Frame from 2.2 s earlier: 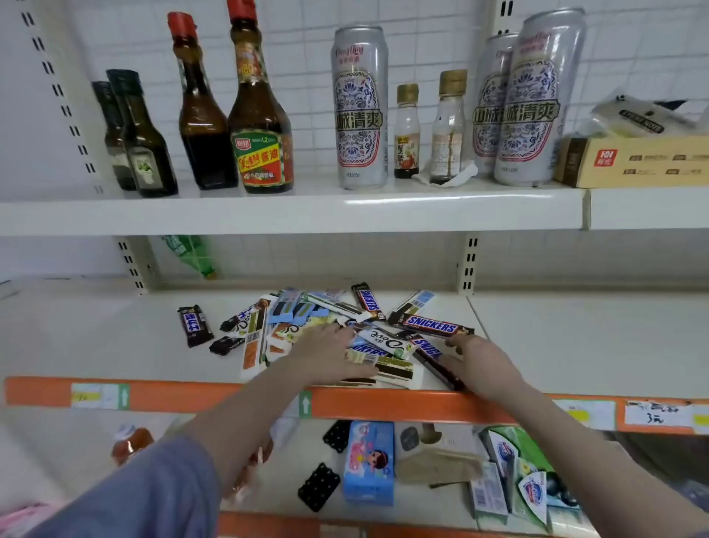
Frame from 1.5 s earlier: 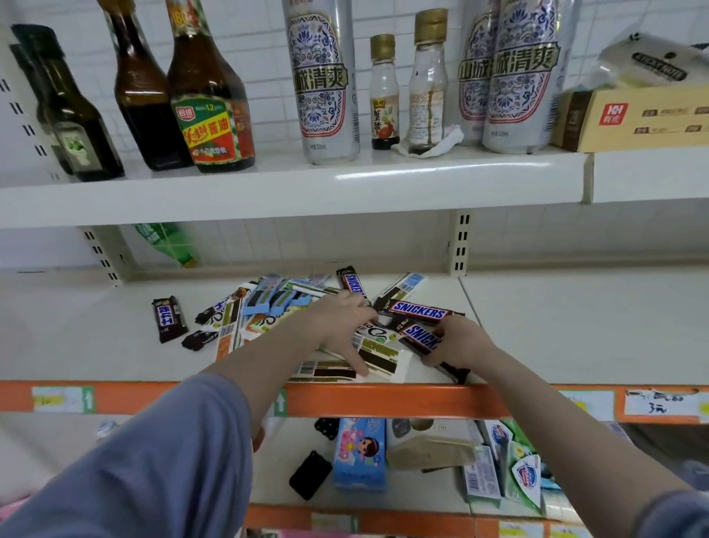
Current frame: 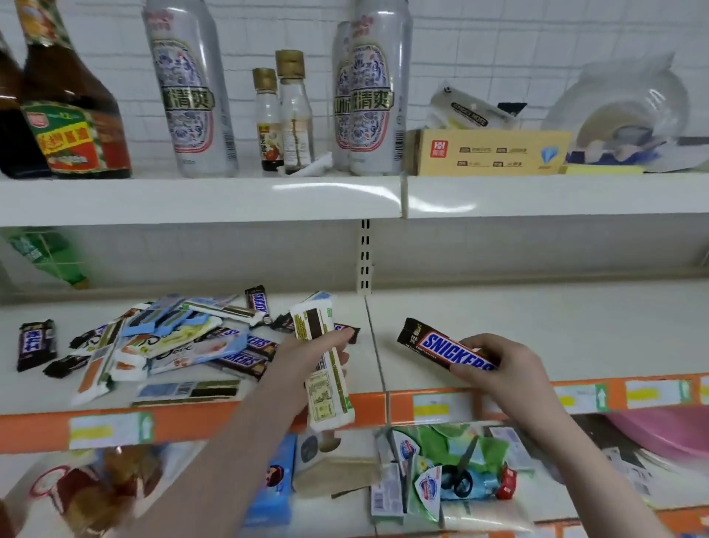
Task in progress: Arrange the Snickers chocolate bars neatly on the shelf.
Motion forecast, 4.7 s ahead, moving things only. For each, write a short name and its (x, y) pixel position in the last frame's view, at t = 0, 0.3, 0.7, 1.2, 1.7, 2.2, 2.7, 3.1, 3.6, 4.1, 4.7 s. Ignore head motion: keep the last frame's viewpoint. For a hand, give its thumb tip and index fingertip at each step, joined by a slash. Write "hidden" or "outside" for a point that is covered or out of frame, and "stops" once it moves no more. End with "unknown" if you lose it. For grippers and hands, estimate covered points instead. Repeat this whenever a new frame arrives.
brown Snickers bar: (448, 349) (517, 325) (500, 316) (469, 326) (459, 334) (412, 296) (402, 293) (412, 291) stops
white and brown Dove bar: hidden hidden hidden hidden hidden hidden hidden (399, 322) (472, 311) (545, 312) (516, 306)
yellow lemon Dove bar: (322, 364) (431, 332) (451, 325) (427, 322) (413, 330) (400, 326) (389, 327) (389, 322) (470, 323) (528, 324) (511, 329)
left hand: (353, 336)/(343, 336) (443, 314)/(439, 316) (464, 306)/(460, 312) (435, 306)/(438, 311) (416, 312)/(423, 313) (406, 314)/(407, 311) (395, 313)/(397, 312) (396, 308)/(400, 306) (471, 299)/(472, 301) (522, 300)/(523, 303) (504, 307)/(502, 307)
right hand: (450, 366)/(453, 351) (532, 335)/(532, 320) (524, 323)/(526, 311) (488, 327)/(485, 318) (482, 339)/(469, 325) (433, 293)/(426, 291) (422, 296)/(413, 285) (428, 289)/(425, 285) (521, 304)/(512, 304) (564, 307)/(562, 304) (541, 311)/(529, 294)

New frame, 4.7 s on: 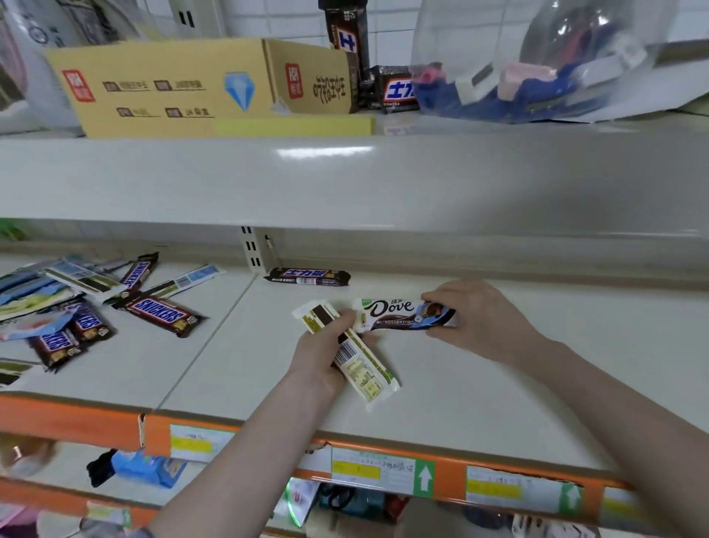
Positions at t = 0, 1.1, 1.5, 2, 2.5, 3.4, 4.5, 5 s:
white and brown Dove bar: (404, 314) (386, 282) stops
yellow lemon Dove bar: (349, 353) (324, 352) (357, 346) (519, 348) (541, 349) (516, 337) (481, 288) (470, 287)
left hand: (365, 319)/(361, 318) (303, 298)/(318, 311) (303, 293)/(345, 307) (484, 298)/(511, 324) (542, 330)/(541, 330) (526, 344)/(531, 338) (471, 353)/(450, 332) (458, 354)/(435, 340)
right hand: (431, 327)/(425, 301) (409, 290)/(406, 284) (420, 344)/(416, 325) (587, 380)/(565, 365) (615, 360)/(622, 345) (568, 306)/(559, 298) (511, 298)/(501, 281) (498, 293)/(492, 286)

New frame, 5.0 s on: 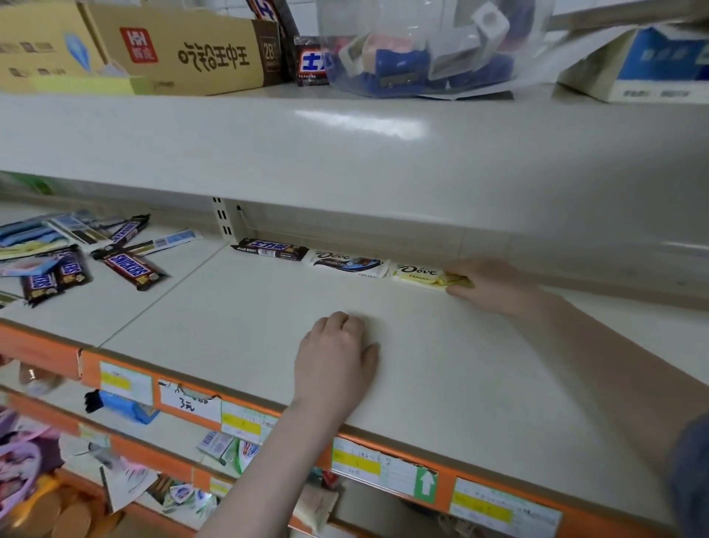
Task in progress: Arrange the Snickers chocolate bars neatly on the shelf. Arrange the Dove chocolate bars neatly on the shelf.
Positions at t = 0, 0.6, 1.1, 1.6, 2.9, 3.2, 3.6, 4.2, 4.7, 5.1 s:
yellow lemon Dove bar: (432, 276) (453, 281) stops
brown Snickers bar: (131, 267) (131, 267) (131, 267) (120, 264) (121, 273) (116, 273) (105, 280) (115, 279) (254, 291) (222, 301)
brown Snickers bar: (40, 284) (40, 284) (40, 284) (40, 284) (61, 295) (65, 293) (64, 279) (88, 228) (185, 296) (174, 302)
brown Snickers bar: (71, 268) (71, 268) (71, 268) (71, 268) (73, 263) (88, 276) (70, 258) (86, 216) (191, 262) (174, 287)
light blue and pink Dove bar: (27, 266) (27, 266) (27, 266) (51, 269) (67, 279) (67, 280) (65, 274) (75, 261) (182, 302) (172, 304)
left hand: (374, 336)/(362, 321) (220, 336)/(208, 311) (15, 312)/(17, 283) (39, 298)/(56, 249) (41, 294)/(85, 256) (47, 294)/(85, 268) (53, 287)/(44, 267) (65, 261)/(98, 231) (198, 281)/(200, 292) (190, 266)/(183, 283)
right hand: (449, 284)/(447, 277) (289, 356)/(301, 336) (93, 318)/(120, 294) (104, 271)/(128, 256) (115, 279)/(134, 259) (113, 278)/(130, 261) (100, 281)/(116, 276) (123, 279)/(120, 286) (273, 287)/(264, 293) (244, 302)/(228, 301)

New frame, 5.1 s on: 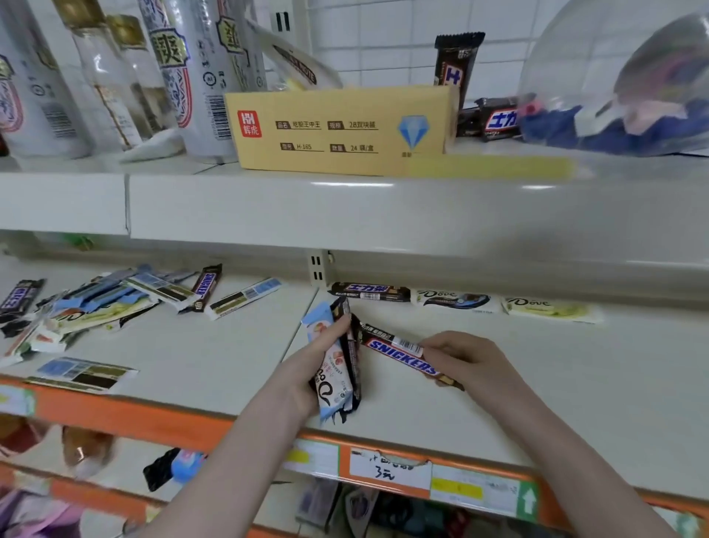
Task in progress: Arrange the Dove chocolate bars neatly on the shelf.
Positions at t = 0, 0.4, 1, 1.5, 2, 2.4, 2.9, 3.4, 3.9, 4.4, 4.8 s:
brown Snickers bar: (408, 355) (382, 343) (370, 310) (368, 297) stops
brown Snickers bar: (352, 361) (322, 352) (311, 349) (314, 348) (319, 346) (326, 344) (358, 366) (370, 331) (361, 332) (374, 346) (374, 353)
brown Snickers bar: (342, 344) (311, 315) (291, 327) (290, 319) (290, 311) (289, 305) hidden hidden hidden hidden hidden
light blue and pink Dove bar: (330, 362) (295, 360) (274, 354) (271, 351) (273, 347) (274, 346) (299, 360) (289, 358) (287, 353) (280, 355) (280, 352)
left hand: (357, 320)/(357, 340) (331, 329)/(329, 340) (307, 329)/(313, 335) (305, 327)/(310, 331) (307, 326)/(313, 331) (312, 327)/(309, 330) (344, 347)/(344, 344) (329, 338)/(326, 344) (324, 341)/(319, 342) (316, 339)/(309, 339) (316, 335)/(304, 335)
right hand: (422, 353)/(413, 354) (397, 362)/(381, 335) (390, 318)/(373, 299) (381, 304)/(373, 287) (379, 305)/(374, 287) (373, 297)/(368, 285) (348, 320)/(348, 310) (381, 301)/(374, 290) (374, 303)/(375, 307) (373, 352)/(368, 329) (370, 364)/(360, 329)

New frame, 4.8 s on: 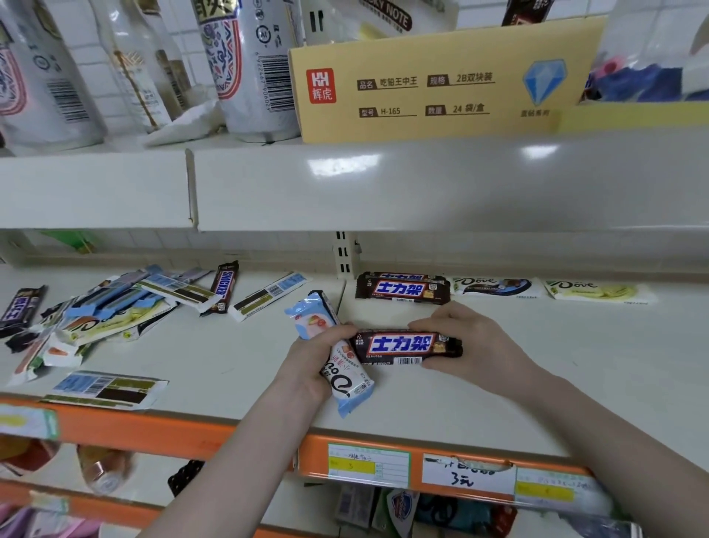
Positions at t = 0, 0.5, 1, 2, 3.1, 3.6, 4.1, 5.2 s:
brown Snickers bar: (405, 346) (409, 312) (407, 301) (384, 299) stops
brown Snickers bar: hidden hidden hidden (436, 333) (523, 319) (483, 321) (469, 333) (407, 307)
light blue and pink Dove bar: (331, 354) (333, 344) (330, 344) (398, 350) (433, 360) (407, 346) (393, 350) (356, 327)
left hand: (362, 332)/(348, 333) (357, 317)/(347, 315) (355, 319)/(347, 317) (437, 335)/(438, 327) (460, 328)/(453, 336) (439, 333)/(420, 321) (421, 334)/(406, 323) (370, 308)/(365, 304)
right hand: (423, 360)/(409, 323) (437, 324)/(430, 298) (423, 310)/(423, 291) (478, 293)/(464, 291) (546, 291)/(557, 288) (523, 312)/(512, 306) (482, 355)/(464, 316) (427, 317)/(419, 292)

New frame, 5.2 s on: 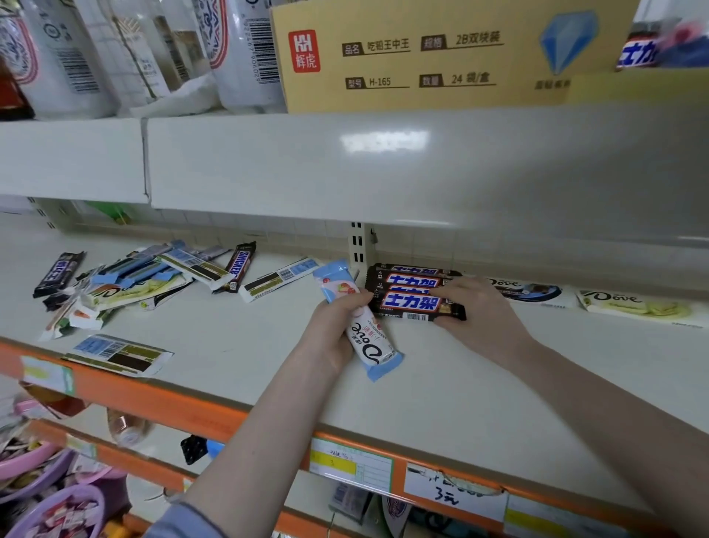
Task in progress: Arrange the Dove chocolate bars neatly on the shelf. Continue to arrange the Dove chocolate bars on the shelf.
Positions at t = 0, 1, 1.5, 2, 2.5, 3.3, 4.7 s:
brown Snickers bar: (415, 304) (436, 309) stops
light blue and pink Dove bar: (358, 319) (481, 354) outside outside outside outside outside
left hand: (375, 301)/(369, 296) (458, 313)/(461, 309) outside outside outside outside (348, 444)/(320, 396)
right hand: (437, 316)/(431, 289) (558, 358)/(545, 334) outside outside outside outside (484, 450)/(480, 406)

